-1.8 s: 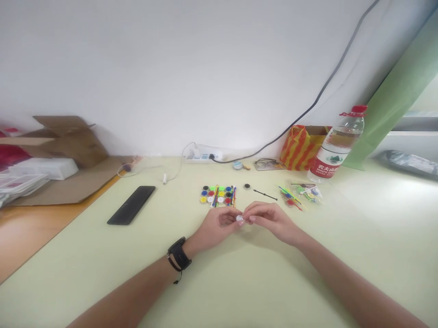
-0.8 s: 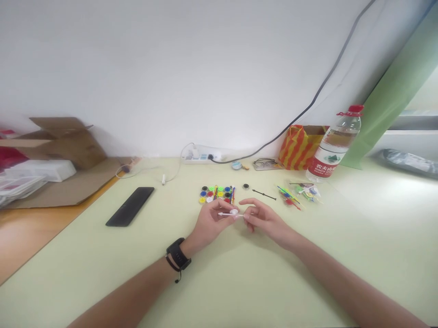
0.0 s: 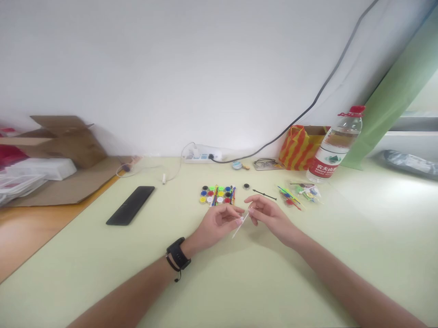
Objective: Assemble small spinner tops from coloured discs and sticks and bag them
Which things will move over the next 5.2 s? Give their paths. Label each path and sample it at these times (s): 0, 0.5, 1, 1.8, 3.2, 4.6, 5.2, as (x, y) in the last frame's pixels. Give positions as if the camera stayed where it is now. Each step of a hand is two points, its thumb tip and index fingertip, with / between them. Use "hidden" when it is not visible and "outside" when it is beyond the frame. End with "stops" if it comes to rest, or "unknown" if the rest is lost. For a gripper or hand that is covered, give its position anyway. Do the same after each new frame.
white disc: (242, 218) (237, 211) (238, 212) (239, 212) stops
left hand: (244, 224)/(241, 223) (237, 213)/(235, 208) (239, 213)/(236, 209) stops
right hand: (249, 209)/(246, 206) (251, 213)/(247, 191) (249, 213)/(254, 216) (252, 211)/(246, 201) (248, 215)/(243, 199) (247, 217)/(244, 207) (247, 215)/(251, 216)

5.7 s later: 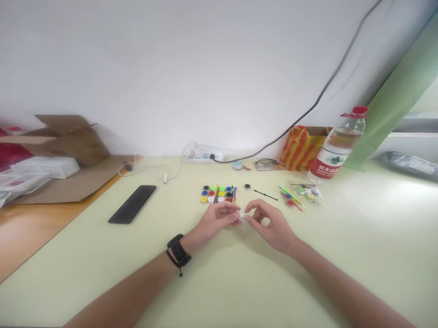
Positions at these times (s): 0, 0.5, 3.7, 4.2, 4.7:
black arrow stick: (266, 195) (266, 195) (260, 197) (260, 189) (259, 184)
right hand: (248, 217)/(248, 214) (247, 221)/(242, 218) (265, 197)/(262, 198) (268, 191)/(262, 190) (271, 189)/(264, 188)

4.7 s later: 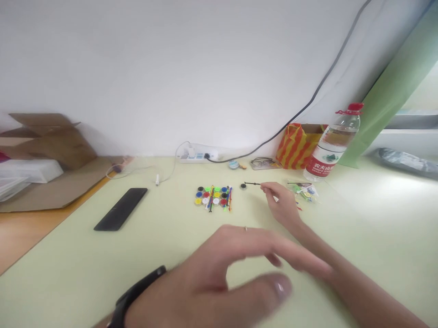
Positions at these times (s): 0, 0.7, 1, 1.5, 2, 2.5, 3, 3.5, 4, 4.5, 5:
black disc: (243, 186) (243, 186) (244, 186) (237, 225) (230, 221) (230, 217) (229, 218) (229, 219) (231, 219) (230, 220) (226, 208)
black arrow stick: (255, 184) (254, 184) (255, 189) (252, 224) (241, 211) (228, 221) (227, 221) (228, 223) (233, 222) (232, 223) (226, 210)
left hand: (274, 303)/(291, 286) (231, 220)/(227, 228) (229, 216)/(227, 224) (234, 229)/(234, 211) (234, 226)/(230, 221) (237, 226)/(236, 215) (234, 224)/(235, 216) (234, 224)/(237, 218) (235, 227)/(239, 217) (234, 226)/(238, 219) (228, 213)/(223, 208)
right hand: (267, 189)/(261, 188) (261, 196)/(257, 192) (260, 198)/(256, 197) (251, 214)/(273, 221) (252, 211)/(257, 220) (244, 223)/(240, 224) (244, 219)/(239, 220) (243, 217)/(239, 220) (244, 217)/(240, 218) (243, 223)/(238, 209) (237, 232)/(236, 214)

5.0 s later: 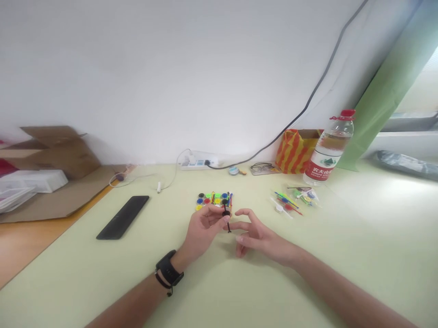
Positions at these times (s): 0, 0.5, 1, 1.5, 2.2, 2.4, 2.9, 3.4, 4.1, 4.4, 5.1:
black disc: (226, 214) (232, 224) (234, 229) (234, 222) (236, 223) (236, 223) (234, 221) (235, 221) (234, 219) (232, 218) (214, 199)
black arrow stick: (227, 216) (232, 227) (237, 229) (236, 224) (239, 224) (238, 223) (237, 221) (237, 221) (236, 220) (235, 220) (216, 198)
bunch of coloured spinners: (287, 202) (287, 202) (287, 202) (287, 202) (287, 202) (287, 202) (287, 202) (287, 202) (287, 202) (287, 202) (272, 204)
left hand: (229, 219)/(223, 215) (235, 231)/(235, 217) (238, 236)/(238, 227) (232, 223)/(232, 217) (233, 224)/(234, 216) (234, 227)/(237, 219) (233, 225)/(231, 218) (235, 224)/(235, 218) (232, 223)/(231, 216) (231, 220)/(230, 215) (210, 200)/(214, 203)
right hand: (237, 238)/(236, 220) (246, 216)/(245, 213) (245, 217)/(244, 215) (248, 221)/(239, 212) (241, 229)/(244, 224) (239, 228)/(239, 224) (250, 213)/(246, 222) (241, 228)/(235, 217) (243, 229)/(246, 237) (247, 221)/(261, 234) (268, 210)/(261, 201)

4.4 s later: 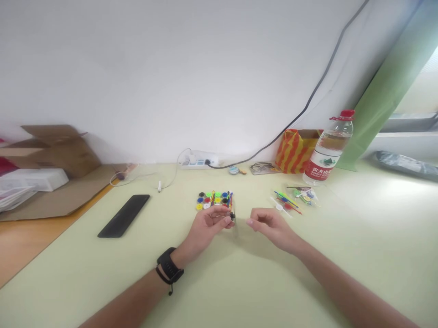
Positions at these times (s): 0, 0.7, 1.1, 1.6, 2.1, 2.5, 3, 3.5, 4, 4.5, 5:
black disc: (232, 216) (214, 198) (207, 194) (213, 200) (239, 230) (239, 229) stops
black arrow stick: (235, 219) (216, 197) (210, 192) (213, 202) (240, 229) stops
bunch of coloured spinners: (286, 201) (272, 203) (250, 222) (245, 231) (245, 242) (240, 237) stops
left hand: (231, 218)/(231, 213) (211, 198)/(215, 201) (202, 193)/(204, 193) (213, 204)/(208, 203) (236, 232)/(245, 228) (243, 253)/(248, 229) (236, 242)/(248, 230) (237, 245)/(242, 221) (239, 177)/(240, 165) (244, 163)/(247, 149) (220, 156)/(218, 154)
right hand: (247, 219)/(260, 232) (268, 208)/(261, 200) (251, 225)/(246, 219) (249, 235)/(240, 234) (243, 259)/(236, 217) (240, 246)/(234, 227) (255, 247)/(247, 223) (254, 245)/(250, 221) (263, 176)/(260, 170) (274, 173)/(273, 169) (265, 154)/(268, 136)

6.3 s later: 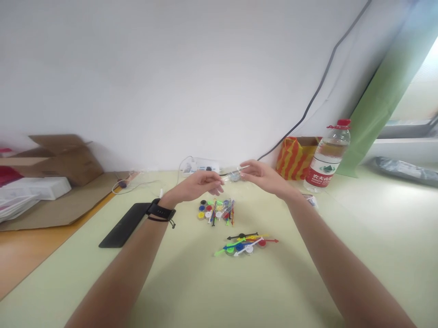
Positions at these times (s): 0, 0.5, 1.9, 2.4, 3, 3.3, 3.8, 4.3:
empty clear plastic bag: (230, 183) (230, 185) (226, 187) (226, 191) (228, 191) (227, 186) (229, 187) (231, 188)
left hand: (225, 183)/(225, 187) (225, 184)/(226, 184) (221, 180)/(222, 181) (221, 185)/(220, 185) (221, 184)/(219, 188) (221, 175)/(221, 172) (243, 212)/(249, 178) (228, 205)/(232, 173)
right hand: (240, 175)/(239, 168) (245, 177)/(236, 181) (263, 187)/(232, 180) (263, 189)/(235, 185) (265, 191)/(235, 185) (263, 184)/(234, 181) (240, 167)/(224, 184) (243, 175)/(235, 185)

